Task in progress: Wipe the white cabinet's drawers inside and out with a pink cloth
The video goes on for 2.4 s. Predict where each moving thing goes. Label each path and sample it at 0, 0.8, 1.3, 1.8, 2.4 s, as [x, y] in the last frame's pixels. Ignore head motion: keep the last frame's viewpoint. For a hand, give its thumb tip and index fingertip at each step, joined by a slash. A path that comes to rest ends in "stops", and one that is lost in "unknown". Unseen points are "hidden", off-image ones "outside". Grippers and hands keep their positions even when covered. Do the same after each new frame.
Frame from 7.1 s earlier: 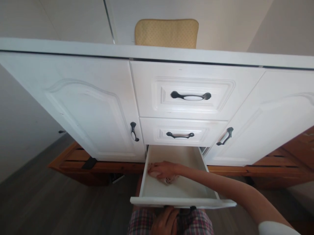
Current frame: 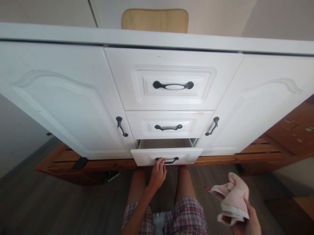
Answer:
pink cloth: [233, 198] [213, 160] [161, 145] [144, 154] [203, 151]
white drawer with black handle: [167, 157] [166, 147] stops
left hand: [163, 166]/[165, 159] [142, 188]/[141, 178] [138, 194]/[137, 184] [138, 194]/[137, 184] [139, 192]/[139, 182]
right hand: [241, 196]/[235, 193] [208, 158]/[220, 157] [159, 150]/[161, 143] [142, 155]/[139, 152] [198, 153]/[204, 151]

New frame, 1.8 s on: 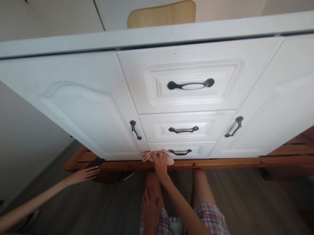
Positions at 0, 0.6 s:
pink cloth: [157, 157] [222, 154]
right hand: [156, 158]/[152, 154] [217, 156]/[223, 154]

